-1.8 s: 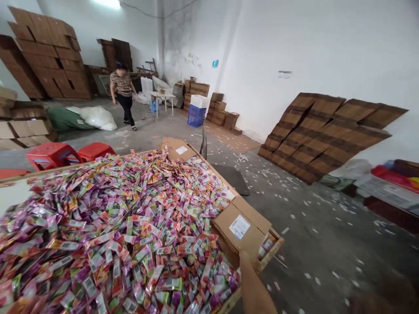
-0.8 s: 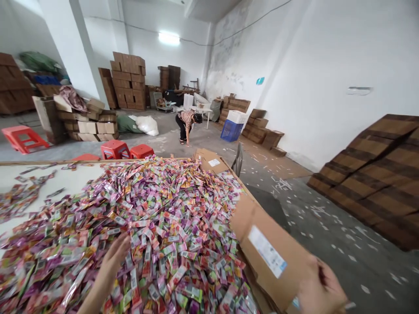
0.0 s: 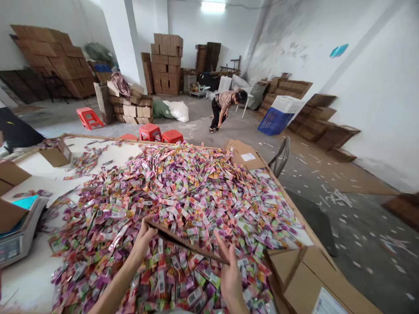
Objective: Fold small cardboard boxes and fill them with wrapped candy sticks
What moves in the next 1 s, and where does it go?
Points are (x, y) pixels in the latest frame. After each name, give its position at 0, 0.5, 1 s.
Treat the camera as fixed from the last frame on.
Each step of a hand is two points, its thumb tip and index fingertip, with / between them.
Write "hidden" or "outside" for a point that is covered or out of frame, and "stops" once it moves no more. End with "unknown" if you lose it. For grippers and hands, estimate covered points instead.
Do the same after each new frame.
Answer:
small brown cardboard box with white label: (187, 242) (176, 237) (179, 244)
left hand: (156, 225)/(155, 215) (153, 215)/(151, 211) (167, 241)/(164, 219)

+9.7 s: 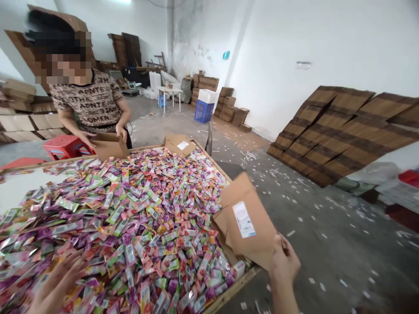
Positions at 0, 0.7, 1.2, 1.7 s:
small brown cardboard box with white label: (247, 222) (113, 281) (121, 297) outside
right hand: (274, 231)/(272, 232) (162, 240)/(150, 246) (143, 275)/(149, 248) unknown

